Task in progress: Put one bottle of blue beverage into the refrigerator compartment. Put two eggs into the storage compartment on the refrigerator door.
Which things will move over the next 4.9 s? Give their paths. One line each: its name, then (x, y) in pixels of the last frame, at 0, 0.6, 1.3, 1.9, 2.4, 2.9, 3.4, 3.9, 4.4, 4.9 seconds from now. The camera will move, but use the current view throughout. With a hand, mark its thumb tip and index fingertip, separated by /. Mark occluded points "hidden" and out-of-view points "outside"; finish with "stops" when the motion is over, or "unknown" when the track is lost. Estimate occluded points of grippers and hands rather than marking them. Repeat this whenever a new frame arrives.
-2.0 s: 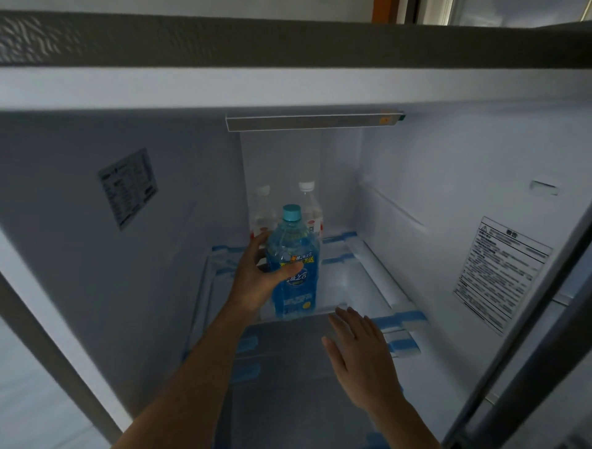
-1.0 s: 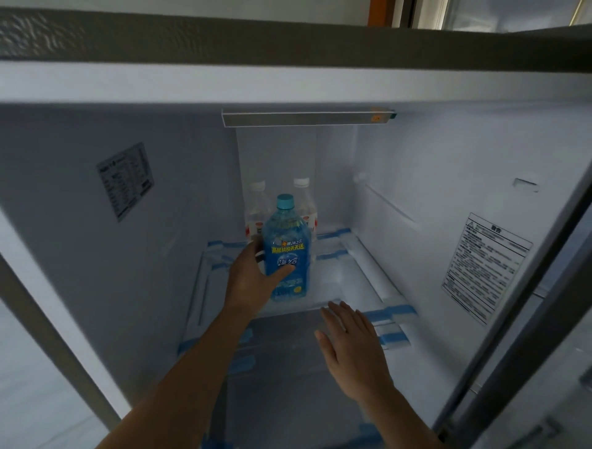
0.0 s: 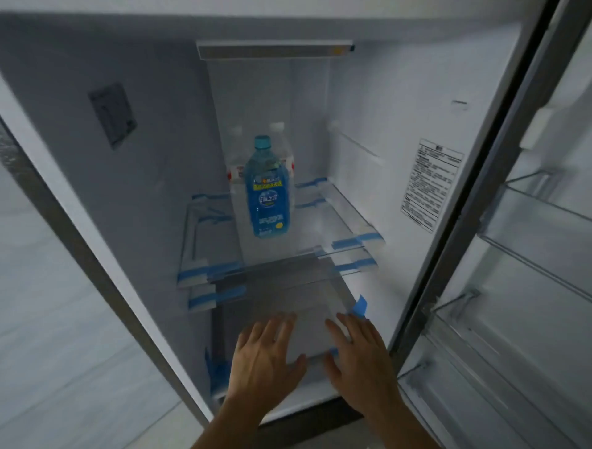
left hand: (309, 359)/(295, 316) (380, 429)/(384, 384) unknown
right hand: (323, 361)/(330, 327) (397, 447)/(417, 415) unknown

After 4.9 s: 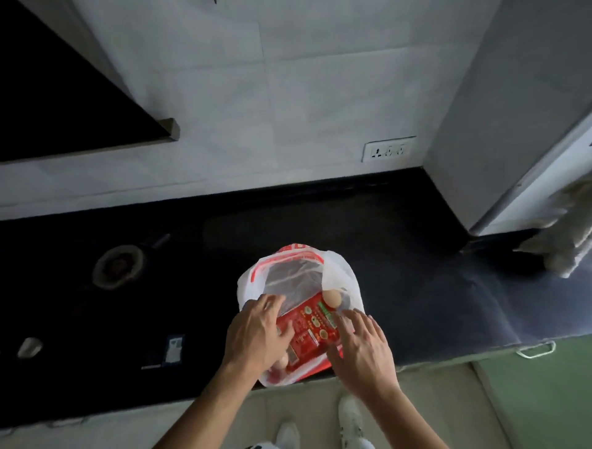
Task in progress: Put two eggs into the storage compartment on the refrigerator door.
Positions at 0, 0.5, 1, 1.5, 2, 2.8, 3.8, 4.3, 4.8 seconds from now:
brown egg: hidden hidden hidden (268, 320) (276, 300) (279, 293) outside hidden hidden
brown egg: (331, 298) (331, 298) (327, 295) (323, 292) (325, 287) (329, 277) outside outside hidden
left hand: (293, 320)/(284, 297) (277, 322)/(265, 316) (277, 321)/(264, 317) (277, 329)/(265, 320) (287, 309)/(273, 300) (299, 293)/(295, 295) outside unknown
right hand: (330, 344)/(334, 318) (333, 312)/(335, 296) (321, 289)/(330, 284) (316, 295)/(325, 280) (319, 283)/(323, 287) (308, 284)/(313, 285) outside unknown

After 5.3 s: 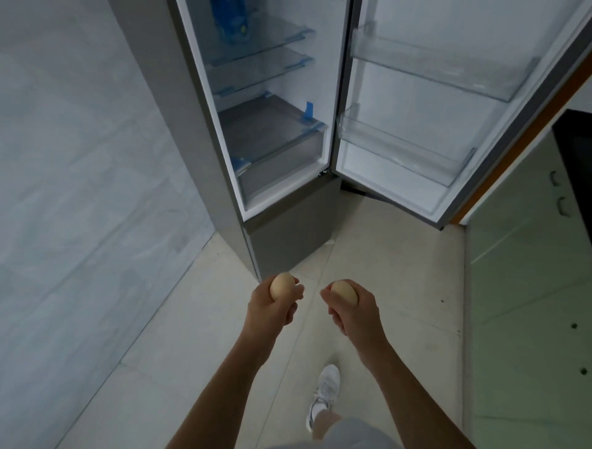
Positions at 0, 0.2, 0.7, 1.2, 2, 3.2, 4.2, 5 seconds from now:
brown egg: (282, 286) (314, 223) (337, 174) (356, 122) (380, 107) (381, 143) (379, 141) (375, 135)
brown egg: (343, 293) (364, 232) (384, 184) (388, 130) (412, 124) (402, 150) (402, 150) (409, 146)
left hand: (298, 287)/(300, 286) (331, 222)/(331, 220) (353, 166)/(352, 168) (368, 113)/(363, 120) (388, 100)/(386, 98) (380, 142)/(379, 137) (379, 136)/(381, 133) (378, 132)/(385, 119)
right hand: (321, 290)/(326, 297) (345, 228)/(349, 236) (367, 177)/(370, 185) (375, 123)/(376, 126) (399, 117)/(406, 120) (391, 151)/(404, 151) (395, 151)/(405, 152) (398, 149)/(413, 138)

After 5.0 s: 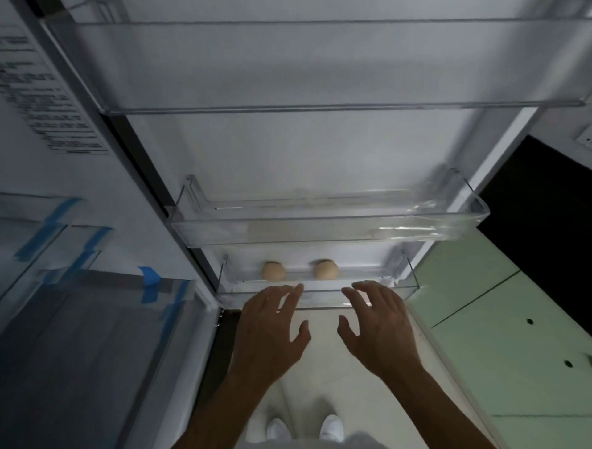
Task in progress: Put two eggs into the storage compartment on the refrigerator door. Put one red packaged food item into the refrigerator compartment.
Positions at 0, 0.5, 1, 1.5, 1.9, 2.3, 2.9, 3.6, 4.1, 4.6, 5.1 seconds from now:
left hand: (306, 325)/(297, 291) (346, 355)/(334, 322) (389, 381)/(388, 343) outside outside outside unknown
right hand: (343, 324)/(350, 296) (360, 360)/(370, 328) (411, 394)/(427, 370) outside outside outside unknown

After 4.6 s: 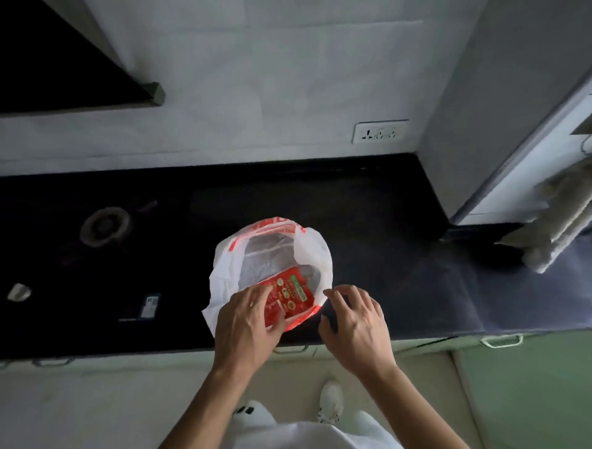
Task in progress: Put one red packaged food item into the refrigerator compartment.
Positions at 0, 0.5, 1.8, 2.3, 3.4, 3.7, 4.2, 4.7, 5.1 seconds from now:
brown egg: (241, 322) (241, 322) (240, 317) (231, 293) (207, 294) (168, 347) outside outside hidden
red food packet: (285, 295) (285, 295) (276, 300) (284, 263) (259, 280) (230, 301) outside outside outside
left hand: (285, 313)/(270, 287) (248, 326)/(237, 318) (257, 318)/(236, 311) (246, 290)/(237, 290) (220, 291)/(221, 287) (183, 338)/(183, 334) outside outside unknown
right hand: (328, 320)/(330, 300) (305, 312)/(300, 293) (277, 314)/(266, 284) (284, 267)/(286, 253) (256, 281)/(263, 273) (231, 301)/(234, 291) outside outside outside

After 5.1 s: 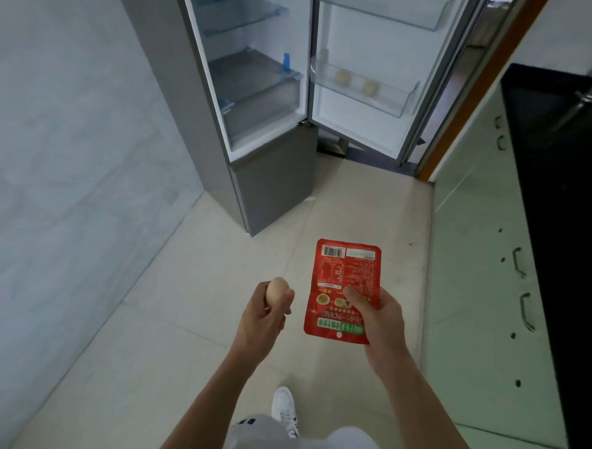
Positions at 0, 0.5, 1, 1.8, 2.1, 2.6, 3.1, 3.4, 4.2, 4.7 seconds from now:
brown egg: (277, 293) (259, 201) (304, 118) (306, 62) (310, 47) (338, 41) (354, 66) (355, 74) (356, 79) (341, 49)
red food packet: (343, 292) (309, 207) (339, 122) (334, 76) (333, 64) (363, 72) (374, 75) (375, 78) (375, 82) (363, 67)
left hand: (290, 290)/(286, 291) (268, 198)/(267, 205) (312, 117)/(310, 122) (311, 64)/(310, 68) (314, 45)/(315, 51) (343, 42)/(346, 43) (353, 70)/(356, 69) (351, 79)/(360, 77) (352, 84)/(361, 82) (335, 58)/(337, 60)
right hand: (343, 292)/(348, 285) (309, 205)/(313, 204) (340, 119)/(342, 120) (334, 74)/(337, 75) (333, 60)/(337, 68) (362, 70)/(366, 74) (374, 71)/(378, 76) (375, 75)/(380, 79) (375, 80)/(379, 84) (364, 63)/(367, 68)

